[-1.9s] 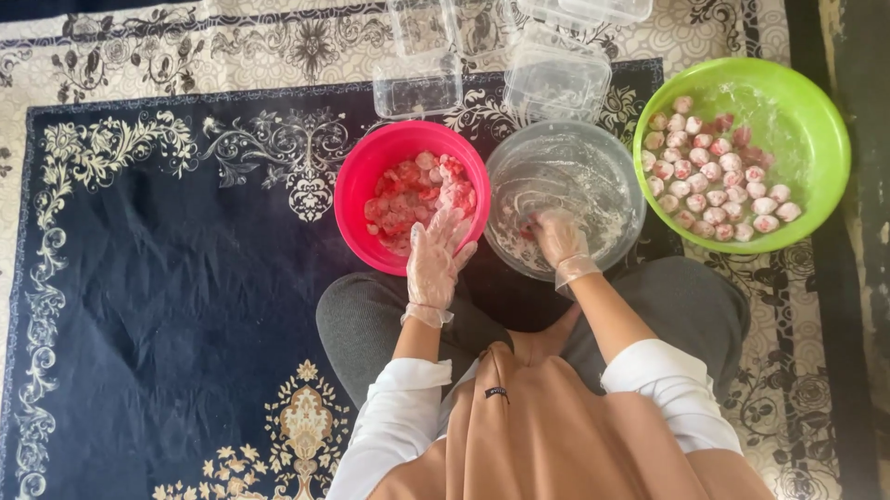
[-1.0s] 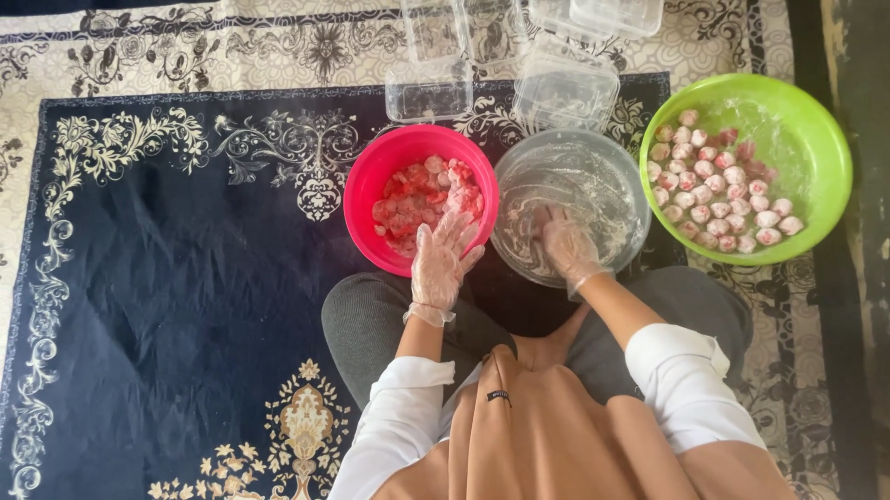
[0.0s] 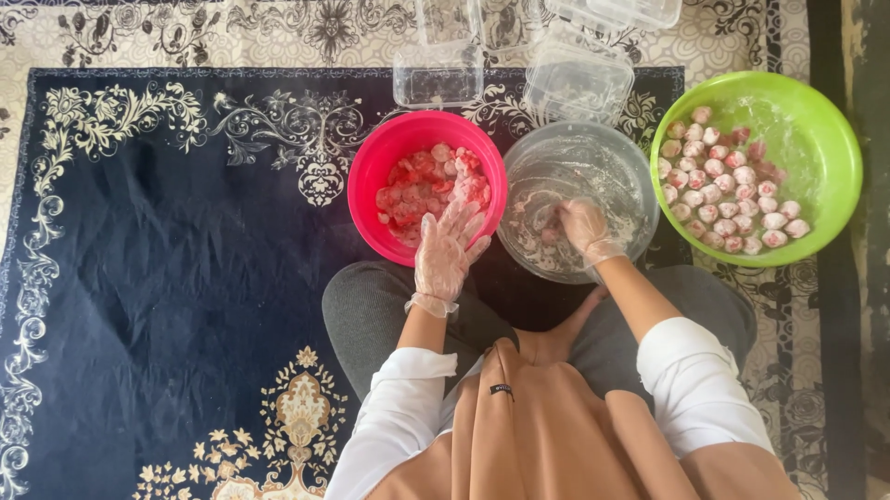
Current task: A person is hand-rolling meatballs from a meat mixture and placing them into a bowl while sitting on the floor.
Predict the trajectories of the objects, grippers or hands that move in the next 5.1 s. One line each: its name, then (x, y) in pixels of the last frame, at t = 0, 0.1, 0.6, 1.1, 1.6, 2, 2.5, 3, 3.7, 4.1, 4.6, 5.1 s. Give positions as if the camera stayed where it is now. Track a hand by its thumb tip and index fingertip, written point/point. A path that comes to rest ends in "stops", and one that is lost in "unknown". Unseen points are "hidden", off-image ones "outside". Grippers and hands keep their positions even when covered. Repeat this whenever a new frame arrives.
flour-coated meatball: (555, 219) (555, 220) (536, 241) (541, 249) (546, 223) (538, 234) (673, 183) hidden hidden hidden (815, 203) (815, 203)
left hand: (424, 216)/(458, 200) (424, 216)/(458, 200) (424, 216)/(458, 201) (427, 214)/(458, 199) (428, 217)/(458, 200) (431, 215)/(460, 198) (434, 215)/(462, 199) (437, 212)/(465, 197) (441, 208)/(466, 193) (445, 209)/(467, 194) (446, 212)/(465, 194) (392, 187)/(390, 170)
right hand: (555, 211)/(553, 209) (555, 215)/(554, 213) (527, 248)/(524, 244) (539, 255)/(535, 250) (546, 232)/(539, 226) (535, 247)/(532, 239) (660, 193)/(661, 191) (836, 195)/(826, 191) (813, 194)/(813, 191) (781, 183)/(778, 174) (766, 151)/(758, 148) (504, 167)/(497, 163)

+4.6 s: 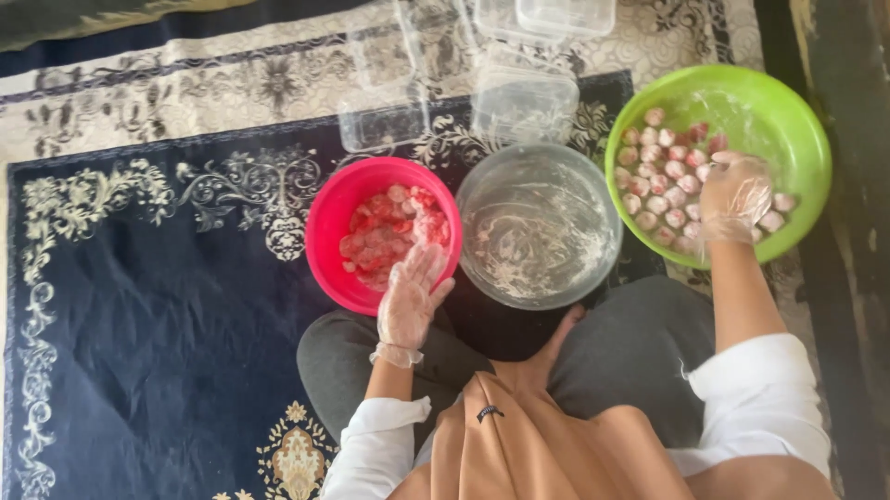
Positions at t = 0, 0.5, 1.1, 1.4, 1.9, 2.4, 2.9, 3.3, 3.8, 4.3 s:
piece of red meat mixture: hidden hidden hidden hidden (411, 199) (395, 238) (402, 254) (402, 260) (429, 263) (456, 262)
left hand: (398, 267)/(419, 245) (342, 250)/(342, 231) (377, 248)/(374, 231) (373, 246)/(374, 230) (371, 246)/(375, 229) (394, 253)/(380, 225) (398, 256)/(401, 247) (409, 265)/(410, 253) (425, 264)/(435, 257) (469, 267)/(466, 268)
right hand: (722, 164)/(715, 161) (459, 210)/(451, 207) (411, 205)/(399, 193) (396, 196)/(394, 181) (414, 205)/(413, 205) (392, 243)/(389, 231) (403, 254)/(398, 244) (408, 270)/(394, 251) (430, 248)/(434, 257) (455, 257)/(457, 249)

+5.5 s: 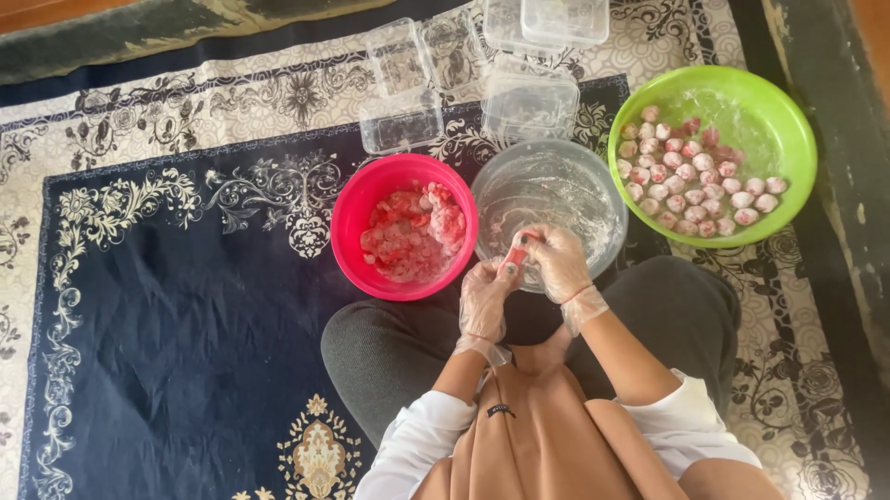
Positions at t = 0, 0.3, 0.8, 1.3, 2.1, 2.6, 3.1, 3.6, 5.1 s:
piece of red meat mixture: (516, 256) (531, 251) (533, 253) (533, 248) (491, 232) (516, 254) (527, 253) (516, 244) (511, 257)
left hand: (513, 263)/(512, 261) (522, 273)/(526, 272) (520, 273)/(530, 285) (523, 282)/(528, 285) (498, 233)/(501, 229) (518, 259)/(521, 257) (514, 278)/(519, 278) (522, 256)/(514, 257) (511, 269)/(517, 277)
right hand: (519, 240)/(521, 238) (541, 217)/(537, 227) (543, 217)/(541, 224) (549, 207)/(549, 215) (520, 246)/(510, 245) (519, 236)/(516, 243) (538, 216)/(535, 231) (499, 255)/(502, 243) (518, 241)/(520, 239)

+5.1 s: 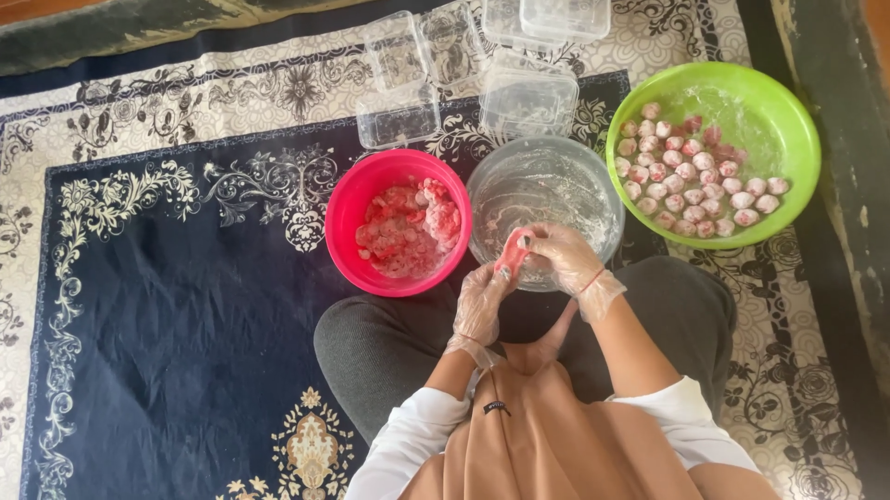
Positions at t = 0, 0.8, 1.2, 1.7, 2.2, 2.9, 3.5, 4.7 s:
piece of red meat mixture: (512, 253) (506, 241) (499, 235) (521, 250) (520, 249) (508, 242) (515, 243) (517, 252)
left hand: (511, 265)/(517, 273) (497, 248)/(513, 255) (510, 244)/(507, 240) (516, 265)/(521, 264) (510, 251)/(520, 260) (516, 261)/(510, 270) (516, 256)/(518, 259) (512, 272)/(515, 270)
right hand: (518, 237)/(522, 235) (506, 241)/(500, 234) (508, 244)/(510, 215) (523, 223)/(520, 231) (501, 247)/(506, 241) (509, 245)/(512, 231) (509, 245)/(505, 232) (526, 230)/(527, 230)

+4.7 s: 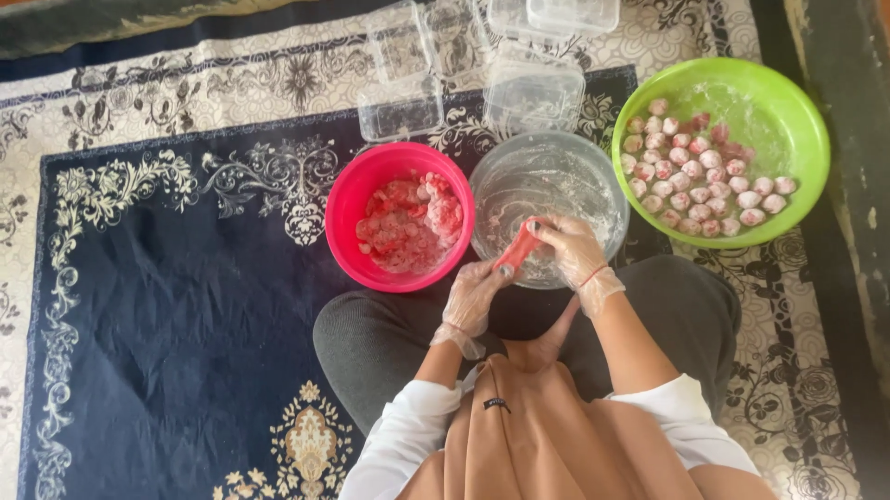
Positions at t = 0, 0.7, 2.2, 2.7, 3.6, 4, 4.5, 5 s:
piece of red meat mixture: (519, 247) (495, 231) (515, 243) (514, 238) (495, 232) (511, 239) (518, 237) (523, 249)
left hand: (513, 268)/(517, 265) (482, 228)/(497, 224) (510, 254)/(508, 262) (491, 249)/(499, 246) (496, 235)/(495, 219) (512, 242)/(513, 245) (512, 247)/(518, 263) (519, 260)/(521, 269)
right hand: (529, 225)/(530, 224) (512, 236)/(501, 220) (522, 231)/(524, 230) (532, 222)/(538, 220) (495, 242)/(502, 215) (519, 224)/(518, 228) (505, 238)/(510, 230) (535, 219)/(536, 228)

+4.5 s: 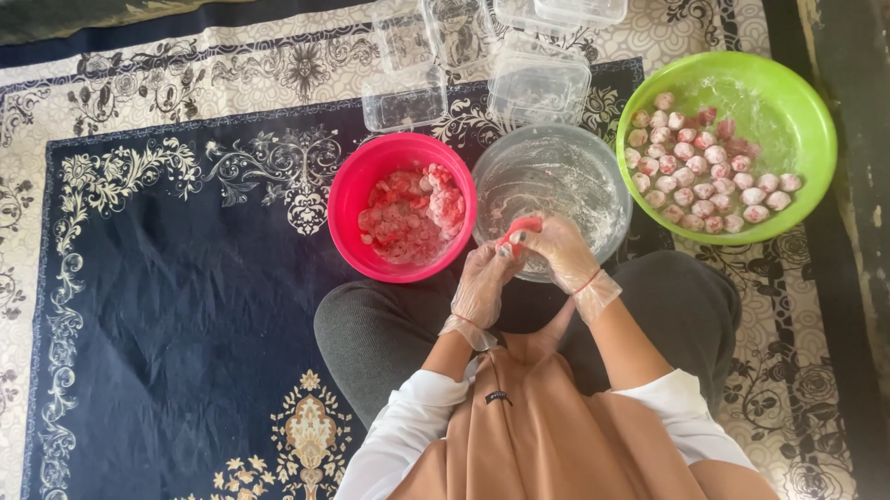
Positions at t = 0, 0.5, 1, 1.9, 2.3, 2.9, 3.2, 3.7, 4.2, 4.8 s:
piece of red meat mixture: (520, 232) (525, 245) (521, 240) (486, 228) (505, 234) (520, 241) (521, 240) (521, 242) (497, 234) (499, 233)
left hand: (514, 241)/(519, 258) (520, 255)/(522, 264) (517, 254)/(516, 268) (498, 232)/(499, 236) (509, 242)/(511, 242) (515, 250)/(513, 259) (513, 251)/(518, 262) (512, 258)/(512, 265) (491, 227)/(503, 251) (502, 236)/(505, 225)
right hand: (507, 233)/(512, 225) (537, 214)/(538, 224) (538, 211)/(538, 215) (504, 227)/(493, 222) (496, 243)/(499, 226) (531, 216)/(533, 217) (532, 211)/(527, 219) (535, 209)/(537, 216) (499, 244)/(496, 218) (490, 241)/(495, 217)

